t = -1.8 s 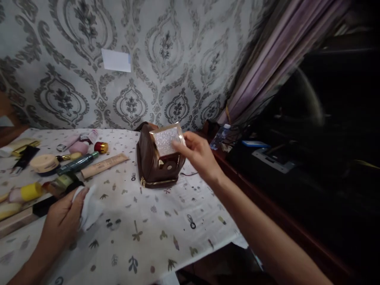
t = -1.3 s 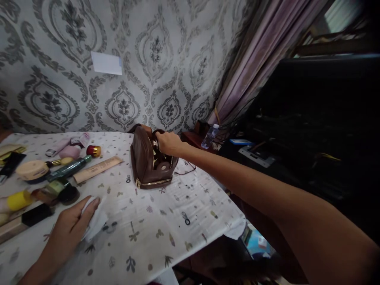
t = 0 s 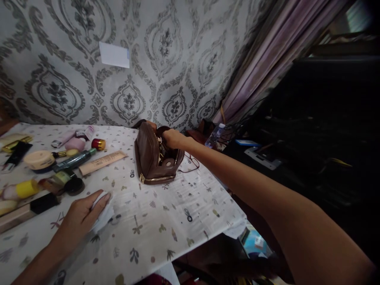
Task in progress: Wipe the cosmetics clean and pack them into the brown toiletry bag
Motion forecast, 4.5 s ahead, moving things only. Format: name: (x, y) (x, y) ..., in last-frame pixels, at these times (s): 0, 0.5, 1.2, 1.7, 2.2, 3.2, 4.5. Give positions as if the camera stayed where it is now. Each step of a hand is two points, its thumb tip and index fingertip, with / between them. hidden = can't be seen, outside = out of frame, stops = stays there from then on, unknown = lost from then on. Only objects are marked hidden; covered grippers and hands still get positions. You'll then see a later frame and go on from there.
white wipe: (104, 212) (104, 212) (105, 211) (107, 208) (84, 192) hidden hidden
left hand: (111, 196)/(97, 211) (112, 197)/(100, 211) (112, 196)/(100, 210) (112, 195)/(102, 208) (85, 181)/(87, 181) outside (76, 162)/(70, 159)
right hand: (167, 142)/(164, 140) (164, 147)/(162, 147) (167, 159)/(170, 165) (167, 179)/(163, 171) (106, 198)/(100, 199) (90, 199)/(85, 201) (90, 202)/(85, 204)

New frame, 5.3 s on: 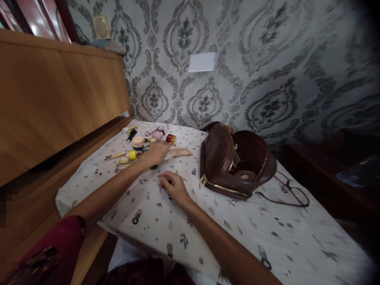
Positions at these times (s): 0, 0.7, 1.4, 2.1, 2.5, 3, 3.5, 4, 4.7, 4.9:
white wipe: hidden hidden (137, 168) (139, 170) (141, 166) (119, 149) (125, 137) (149, 129) (152, 132) (153, 133)
left hand: (169, 152)/(172, 149) (162, 152)/(168, 149) (137, 170)/(136, 164) (143, 170)/(134, 168) (143, 166)/(136, 168) (121, 146)/(125, 144) (125, 138)/(127, 138) (150, 128)/(151, 127) (169, 133)/(163, 129) (164, 126)/(158, 125)

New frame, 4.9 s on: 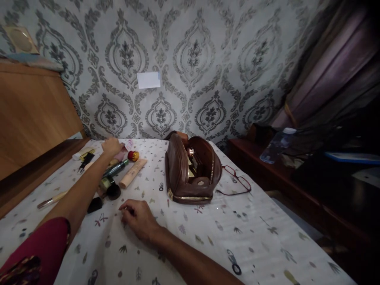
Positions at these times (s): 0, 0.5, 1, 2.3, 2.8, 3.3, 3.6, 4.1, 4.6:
white wipe: (107, 157) (108, 162) (108, 188) (112, 205) (121, 206) (122, 206) (123, 206) (123, 202) (126, 200)
amber bottle with white cap: hidden (116, 184) (126, 210) (125, 211) (129, 208) (129, 210) (129, 211) (126, 213) (126, 206)
left hand: (124, 144)/(117, 144) (113, 161)/(104, 168) (107, 173)/(111, 169) (119, 187)/(114, 200) (123, 194)/(125, 200) (125, 198)/(127, 203) (125, 198)/(128, 202) (125, 202)/(128, 202) (129, 205)/(132, 195)
right hand: (125, 213)/(116, 212) (123, 201)/(128, 185) (118, 211)/(122, 205) (115, 219)/(120, 211) (126, 199)/(130, 181) (132, 193)/(130, 188) (131, 195)/(126, 189) (128, 198)/(130, 192) (131, 195)/(130, 187)

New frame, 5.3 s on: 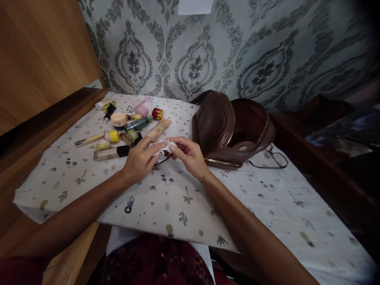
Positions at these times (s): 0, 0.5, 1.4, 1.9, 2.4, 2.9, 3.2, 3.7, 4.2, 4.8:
white wipe: (161, 150) (159, 151) (160, 153) (159, 152) (158, 150) (151, 149) (150, 150) (159, 153) (161, 153) (163, 154)
amber bottle with white cap: (163, 155) (162, 153) (165, 152) (167, 147) (165, 150) (163, 151) (161, 154) (159, 163) (159, 164) (164, 161)
left hand: (160, 152)/(166, 145) (166, 157)/(165, 141) (162, 155)/(166, 144) (160, 150)/(158, 154) (159, 148)/(161, 150) (153, 147)/(152, 151) (151, 139)/(148, 151) (158, 151)/(163, 152) (148, 163)/(145, 171) (163, 158)/(162, 156)
right hand: (170, 147)/(167, 142) (166, 149)/(168, 145) (164, 151)/(170, 149) (168, 146)/(176, 147) (166, 151)/(166, 147) (170, 148)/(170, 144) (168, 150)/(170, 146) (164, 157)/(168, 146) (166, 156)/(163, 149) (166, 156)/(168, 150)

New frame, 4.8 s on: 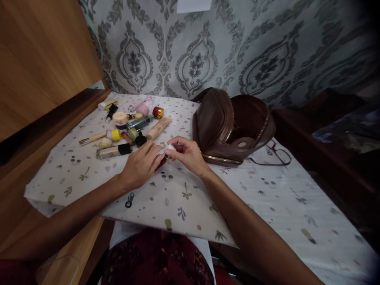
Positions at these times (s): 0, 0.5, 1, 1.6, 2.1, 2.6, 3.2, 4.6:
white wipe: (161, 150) (149, 161) (137, 172) (151, 154) (141, 151) (154, 152) (140, 164) (151, 153)
amber bottle with white cap: (163, 158) (159, 159) (157, 156) (160, 155) (156, 154) (160, 153) (155, 153) (159, 149)
left hand: (162, 155)/(161, 153) (145, 166)/(144, 165) (131, 175)/(143, 172) (144, 160)/(154, 150) (136, 158)/(143, 145) (149, 153)/(155, 143) (140, 168)/(140, 155) (151, 153)/(152, 149)
right hand: (164, 152)/(167, 147) (165, 148)/(166, 144) (168, 150)/(165, 144) (166, 152)/(165, 146) (164, 150)/(162, 143) (163, 152)/(164, 145) (163, 149)/(165, 145) (163, 151)/(161, 143)

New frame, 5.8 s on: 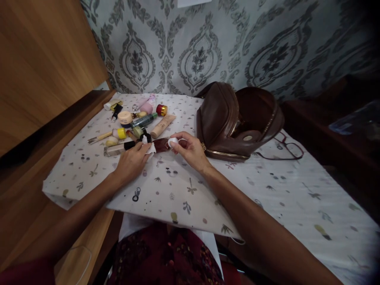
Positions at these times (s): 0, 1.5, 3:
white wipe: (151, 149) (143, 147) (146, 135)
amber bottle with white cap: (163, 145) (161, 141) (160, 135)
left hand: (149, 152)/(150, 145) (149, 136)/(155, 141) (147, 128)/(148, 120)
right hand: (169, 142)/(169, 140) (178, 139)/(174, 136) (163, 149)/(172, 147)

